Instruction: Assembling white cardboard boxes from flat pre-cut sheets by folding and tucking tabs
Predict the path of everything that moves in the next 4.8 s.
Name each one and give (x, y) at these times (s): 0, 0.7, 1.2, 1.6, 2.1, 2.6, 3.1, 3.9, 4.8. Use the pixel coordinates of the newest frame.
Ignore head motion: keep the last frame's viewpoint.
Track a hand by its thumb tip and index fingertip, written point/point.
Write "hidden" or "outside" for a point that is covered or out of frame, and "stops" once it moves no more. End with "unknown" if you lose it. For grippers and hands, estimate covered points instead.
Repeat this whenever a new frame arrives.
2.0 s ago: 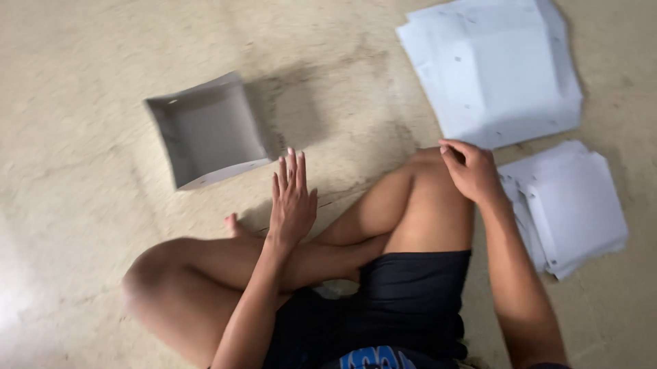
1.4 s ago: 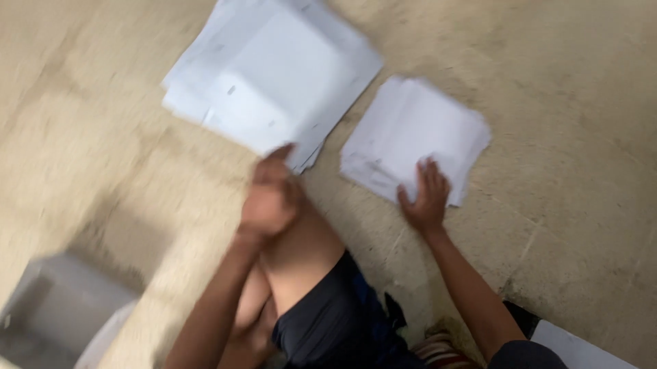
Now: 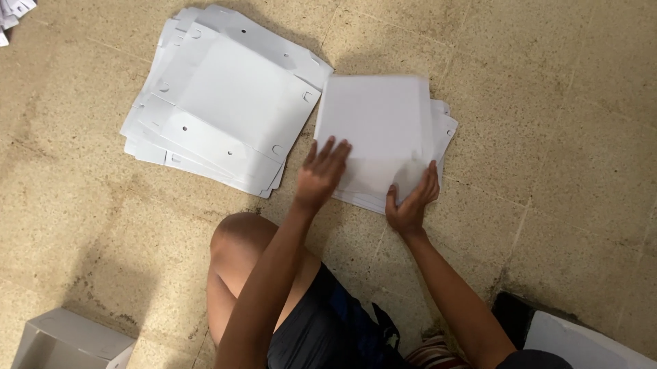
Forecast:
white cardboard lid sheet with grey inside: (374, 133) (149, 163) (146, 312) (142, 312) (182, 257) (135, 318) (154, 305) (105, 344) (92, 346)
left hand: (345, 159)/(352, 145) (152, 240)/(158, 240) (155, 364)/(164, 353) (150, 345)/(161, 326) (191, 294)/(193, 288) (132, 346)/(139, 336) (219, 299)/(202, 287) (169, 323)/(166, 324) (163, 333)/(158, 327)
right hand: (393, 183)/(424, 166) (390, 196)/(391, 178) (401, 182)/(403, 166) (394, 143)/(407, 140) (192, 290)/(173, 288) (192, 274)/(175, 252) (206, 263)/(209, 252) (179, 295)/(181, 300) (159, 316)/(160, 308)

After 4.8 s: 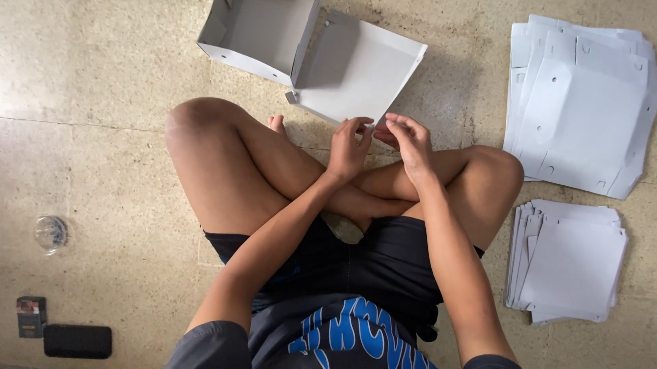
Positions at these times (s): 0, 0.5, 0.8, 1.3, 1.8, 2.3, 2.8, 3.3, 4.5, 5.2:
white cardboard lid sheet with grey inside: (359, 72) (356, 69) (353, 73) (351, 72) (351, 75) (351, 74) (349, 77) (347, 73) (343, 72) (364, 82)
left hand: (367, 130)/(370, 122) (372, 123)/(376, 116) (370, 130)/(377, 115) (370, 133)/(374, 116) (368, 131)/(373, 124) (372, 133)/(376, 126) (372, 134)/(376, 126) (368, 131)/(375, 127) (370, 131)/(374, 127) (377, 154)/(386, 147)
right hand: (387, 122)/(387, 116) (386, 126)/(385, 127) (383, 121)/(380, 126) (381, 124)/(379, 126) (382, 127)/(380, 129) (382, 125)/(377, 129) (380, 129)/(377, 133) (381, 132)/(378, 133) (375, 134)/(375, 128) (396, 131)/(396, 128)

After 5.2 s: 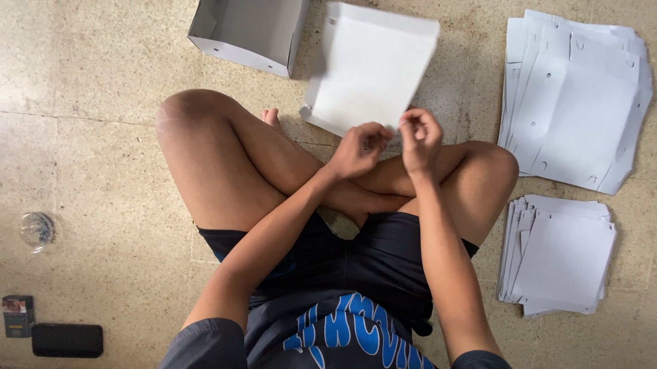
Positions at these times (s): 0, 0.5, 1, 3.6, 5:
white cardboard lid sheet with grey inside: (372, 70) (422, 78) (396, 73) (372, 64) (398, 77)
left hand: (382, 145)/(391, 138) (381, 125)/(357, 87) (356, 106)/(334, 89) (392, 127)/(394, 120) (364, 91)/(342, 60)
right hand: (402, 122)/(402, 119) (451, 110)/(497, 105) (442, 100)/(463, 81) unknown

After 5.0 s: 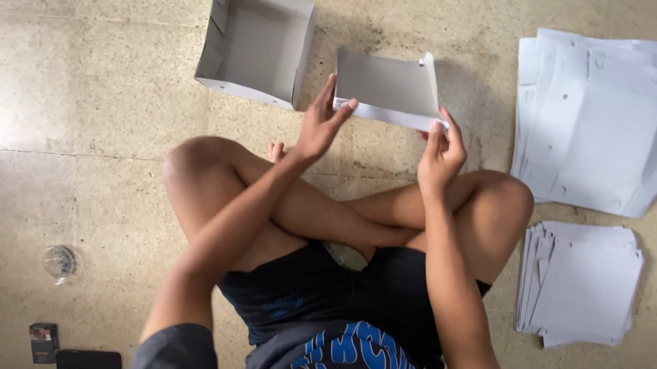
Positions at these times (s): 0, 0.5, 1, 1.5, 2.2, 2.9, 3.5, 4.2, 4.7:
white cardboard lid sheet with grey inside: (387, 89) (390, 86) (379, 87) (354, 98) (345, 90) (331, 87) stops
left hand: (353, 105)/(331, 73) (348, 120)/(338, 108) (398, 134)/(403, 112) (395, 129)/(407, 118) (395, 125)/(403, 112) (384, 116)/(389, 112) (384, 125)/(391, 116) (382, 120)/(388, 114) (384, 123)/(389, 120)
right hand: (435, 125)/(443, 108) (429, 118)/(438, 99) (435, 114)/(433, 94) (410, 123)/(426, 97) (397, 131)/(424, 93) (396, 121)/(398, 114) (393, 121)/(396, 111) (398, 119)/(401, 120) (397, 120)/(399, 123)

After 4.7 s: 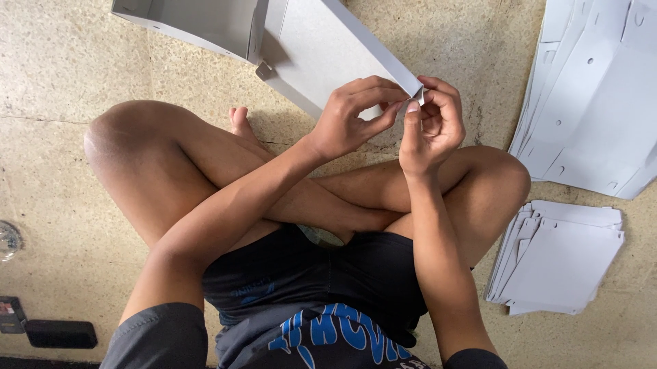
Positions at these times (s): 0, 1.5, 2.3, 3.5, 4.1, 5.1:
white cardboard lid sheet with grey inside: (332, 56) (326, 54) (324, 56) (327, 61) (385, 64) (391, 86)
left hand: (399, 104)/(405, 101) (397, 101)/(397, 98) (398, 103)/(399, 94) (401, 116)/(407, 110) (387, 156)/(401, 155) outside/(351, 6)
right hand: (416, 99)/(418, 102) (409, 104)/(418, 85) (409, 106)/(414, 81) (425, 98)/(418, 87) (442, 80)/(477, 37) (461, 92)/(481, 38)

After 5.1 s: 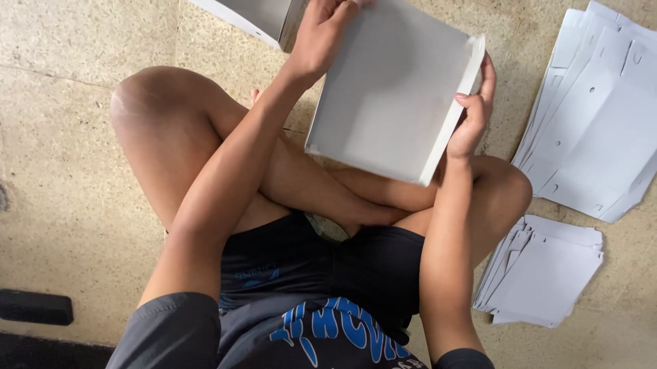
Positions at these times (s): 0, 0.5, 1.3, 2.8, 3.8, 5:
white cardboard lid sheet with grey inside: (395, 90) (387, 102) (389, 102) (385, 116) (427, 103) (390, 106)
left hand: (354, 2)/(362, 12) (359, 11)/(375, 17) (357, 13)/(367, 20) (350, 14)/(379, 27) (351, 16)/(375, 26) (341, 17)/(371, 23)
right hand: (460, 99)/(479, 50) (461, 101)/(466, 62) (488, 91)/(471, 80) (482, 85)/(455, 74) (478, 84)/(452, 62) (470, 83)/(446, 64)

